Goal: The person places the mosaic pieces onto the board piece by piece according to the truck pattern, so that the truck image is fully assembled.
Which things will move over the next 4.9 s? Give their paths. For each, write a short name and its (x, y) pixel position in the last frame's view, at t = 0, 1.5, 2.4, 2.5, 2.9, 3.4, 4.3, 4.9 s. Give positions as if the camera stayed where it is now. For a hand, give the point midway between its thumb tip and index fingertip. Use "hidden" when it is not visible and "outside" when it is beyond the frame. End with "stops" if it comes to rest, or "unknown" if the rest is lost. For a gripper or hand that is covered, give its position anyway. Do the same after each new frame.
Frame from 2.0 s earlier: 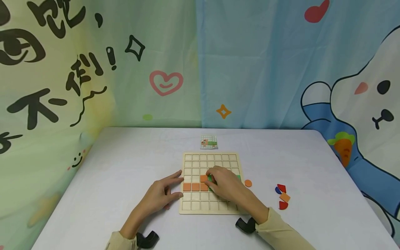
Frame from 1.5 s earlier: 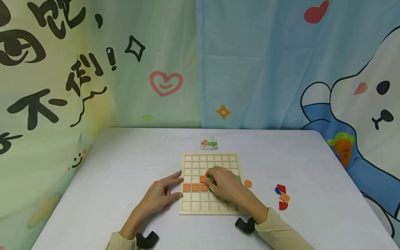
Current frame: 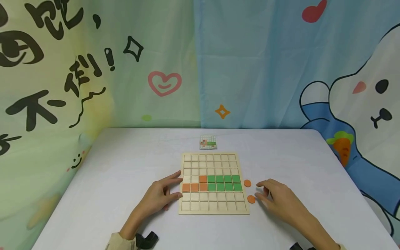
orange square tile: hidden (286, 196) (287, 196) (288, 196) (284, 192) (270, 187) (243, 182) (225, 175)
right hand: (258, 189) (289, 195) (291, 196) (291, 196) (288, 192) (274, 188) (247, 182) (230, 175)

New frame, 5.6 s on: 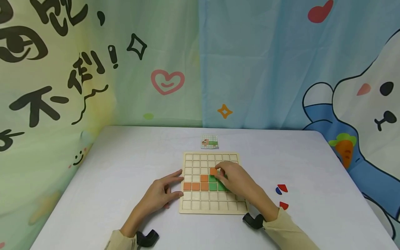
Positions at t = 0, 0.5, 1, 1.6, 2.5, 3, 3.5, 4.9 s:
orange square tile: (214, 172) (206, 170) stops
right hand: (219, 171) (211, 170) (210, 170) (209, 170) (218, 172) (238, 179) (264, 183) (284, 187)

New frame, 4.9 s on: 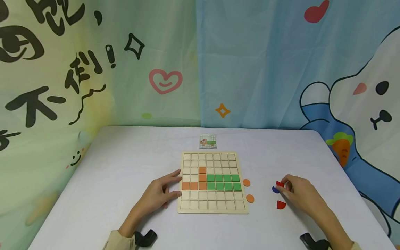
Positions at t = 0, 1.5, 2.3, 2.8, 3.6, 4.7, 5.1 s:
red quarter-circle tile: (280, 184) (281, 186) (281, 185) (274, 183) (250, 178) (226, 175) (217, 174)
right hand: (282, 186) (284, 185) (284, 186) (278, 184) (255, 178) (231, 174) (223, 174)

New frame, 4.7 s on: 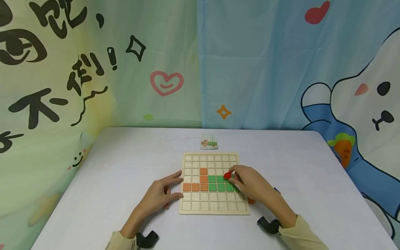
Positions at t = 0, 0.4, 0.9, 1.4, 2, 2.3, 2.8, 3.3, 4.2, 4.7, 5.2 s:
red quarter-circle tile: (227, 176) (219, 174) (210, 172) (202, 172) (196, 171) stops
right hand: (232, 175) (224, 175) (216, 173) (208, 171) (202, 170) (202, 170) (202, 170) (202, 170) (237, 184) (271, 199) (282, 204)

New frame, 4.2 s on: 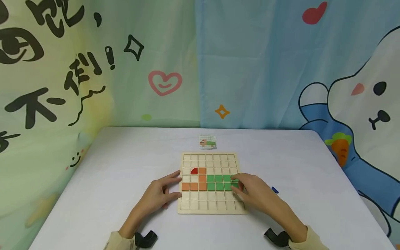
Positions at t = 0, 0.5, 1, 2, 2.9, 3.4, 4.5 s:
red quarter-circle tile: hidden hidden (281, 204) (280, 207) (277, 205) (277, 206) (269, 201)
right hand: (235, 183) (269, 198) (280, 203) (279, 206) (281, 205) (281, 206) (273, 202)

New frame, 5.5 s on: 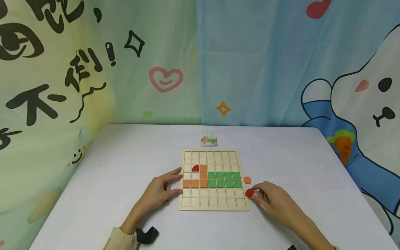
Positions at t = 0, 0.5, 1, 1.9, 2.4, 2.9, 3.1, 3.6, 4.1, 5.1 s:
red quarter-circle tile: (249, 192) (236, 191) (225, 187) (207, 181) (197, 179) (191, 177) (189, 177) stops
right hand: (255, 193) (241, 191) (231, 186) (214, 181) (205, 178) (199, 175) (197, 175) stops

